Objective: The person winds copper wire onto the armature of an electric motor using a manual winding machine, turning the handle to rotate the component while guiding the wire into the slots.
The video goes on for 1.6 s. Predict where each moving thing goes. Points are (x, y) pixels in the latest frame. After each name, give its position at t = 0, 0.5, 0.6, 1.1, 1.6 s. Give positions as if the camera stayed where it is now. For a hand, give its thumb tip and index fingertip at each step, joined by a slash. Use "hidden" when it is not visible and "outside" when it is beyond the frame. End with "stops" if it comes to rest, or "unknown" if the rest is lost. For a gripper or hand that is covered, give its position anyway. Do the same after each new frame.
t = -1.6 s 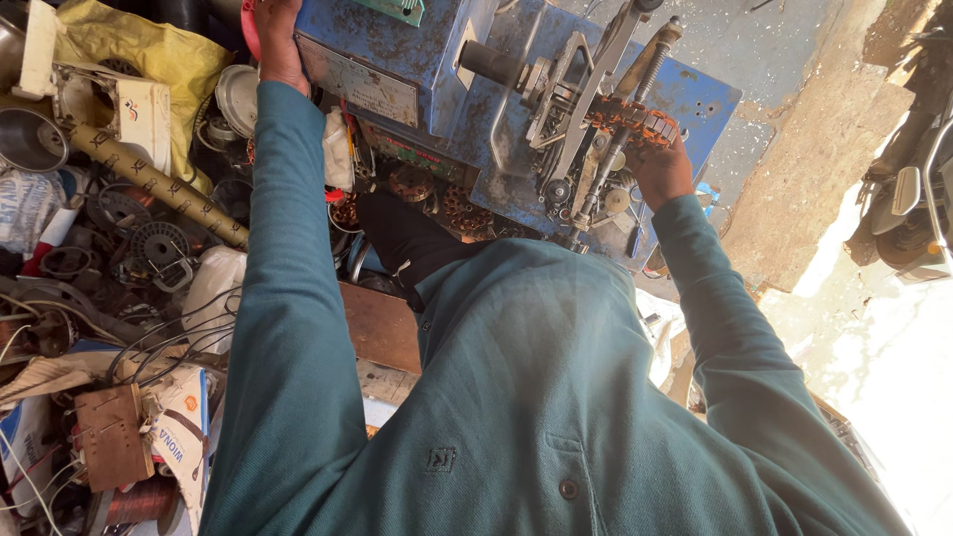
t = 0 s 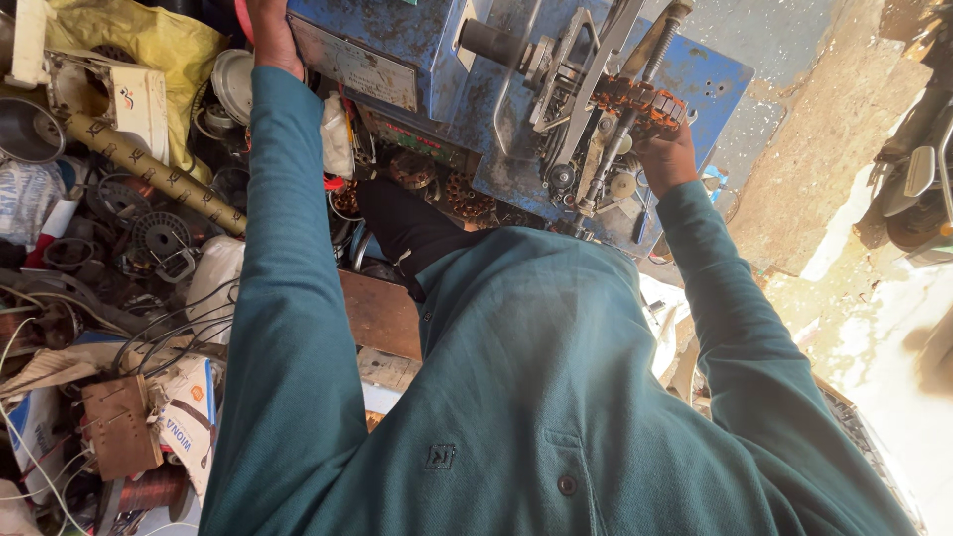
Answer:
right hand: (642, 148)/(649, 98) (638, 153)/(650, 97) (638, 152)/(649, 96) (639, 151)/(651, 101) (650, 162)/(685, 129)

